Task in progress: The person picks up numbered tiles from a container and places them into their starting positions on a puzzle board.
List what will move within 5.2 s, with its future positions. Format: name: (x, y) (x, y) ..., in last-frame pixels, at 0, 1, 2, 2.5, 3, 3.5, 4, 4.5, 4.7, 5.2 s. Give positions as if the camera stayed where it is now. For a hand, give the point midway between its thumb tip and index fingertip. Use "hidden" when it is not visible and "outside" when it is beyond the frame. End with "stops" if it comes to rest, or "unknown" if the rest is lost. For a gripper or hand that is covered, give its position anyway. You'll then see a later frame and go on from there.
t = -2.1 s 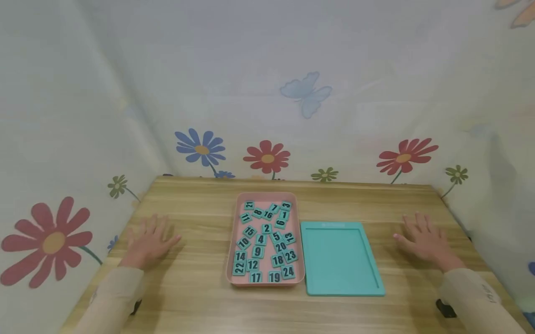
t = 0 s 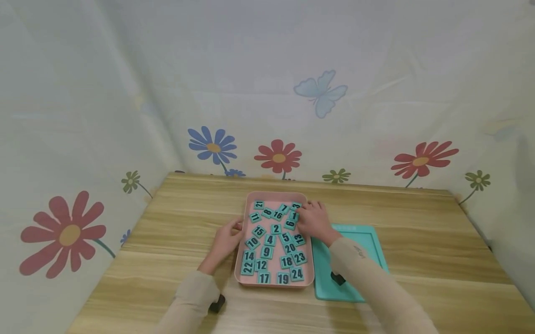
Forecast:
teal number 1 tile: (294, 216) (295, 216) (321, 222) (323, 235) stops
right hand: (292, 215) (287, 214) (313, 221) (317, 234) (315, 234) (311, 227) (289, 217) (273, 225) (271, 226) (268, 227)

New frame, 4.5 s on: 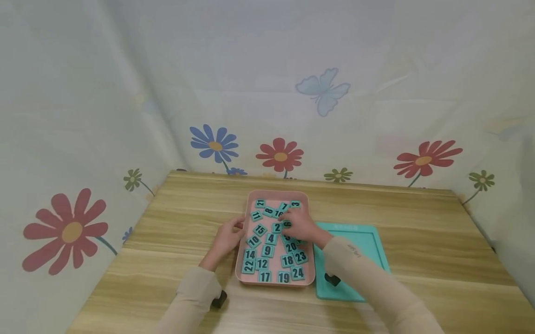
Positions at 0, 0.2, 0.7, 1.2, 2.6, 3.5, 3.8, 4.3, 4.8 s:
teal number 2 tile: (277, 227) (277, 227) (278, 228) (277, 228) (317, 214) (336, 234) stops
right hand: (274, 223) (272, 225) (270, 225) (269, 226) (308, 212) (328, 232) (327, 233) (326, 233) (313, 215)

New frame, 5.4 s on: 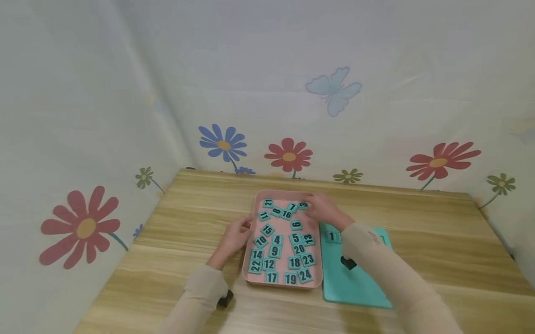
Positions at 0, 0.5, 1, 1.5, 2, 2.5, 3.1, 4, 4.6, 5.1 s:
teal number 3 tile: (303, 205) (303, 208) (303, 212) (303, 219) (302, 222) (303, 219) (331, 219) (356, 239) stops
right hand: (296, 206) (293, 207) (295, 212) (294, 221) (293, 223) (293, 221) (323, 218) (349, 236) stops

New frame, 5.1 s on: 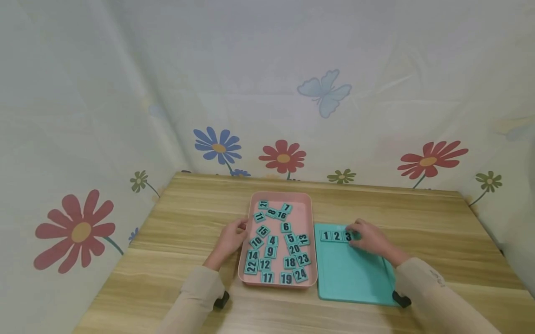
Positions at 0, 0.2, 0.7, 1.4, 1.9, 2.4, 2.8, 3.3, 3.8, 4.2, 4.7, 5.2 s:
teal number 4 tile: (273, 240) (273, 240) (273, 240) (273, 240) (273, 240) (274, 240) (279, 236) (301, 227) (331, 224) (348, 226) (361, 232) (360, 236)
right hand: (340, 234) (336, 231) (315, 223) (277, 234) (269, 240) (269, 241) (273, 235) (296, 225) (324, 223) (342, 225) (354, 230) (354, 235)

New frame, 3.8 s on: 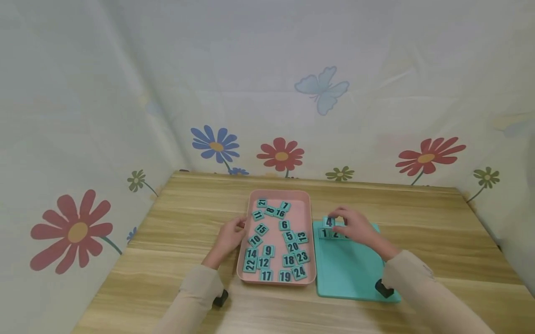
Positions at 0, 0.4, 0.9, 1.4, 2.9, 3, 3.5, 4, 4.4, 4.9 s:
teal number 4 tile: (329, 222) (346, 224) (360, 230) (359, 234) stops
right hand: (323, 221) (340, 223) (353, 228) (352, 232) (304, 224) (299, 225) (287, 234) (286, 233) (282, 232) (281, 232)

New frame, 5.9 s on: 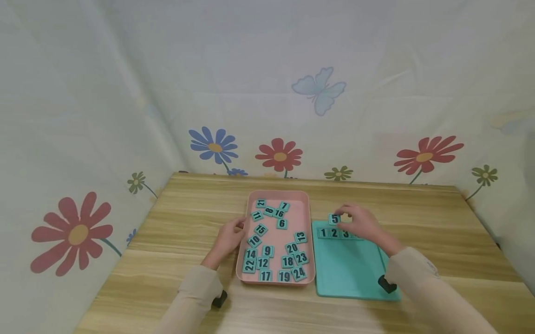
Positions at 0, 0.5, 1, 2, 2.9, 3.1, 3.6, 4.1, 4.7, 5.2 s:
teal number 5 tile: (334, 219) (363, 226) (370, 235) (368, 234) (368, 234) (368, 234) (368, 234) (368, 234) (368, 234) hidden
teal number 6 tile: (283, 224) (283, 224) (283, 224) (283, 224) (283, 224) (283, 224) (283, 224) (282, 223) (286, 222) (308, 223)
right hand: (328, 218) (356, 225) (362, 233) (356, 226) (297, 216) (289, 217) (279, 223) (278, 224) (280, 222) (302, 221)

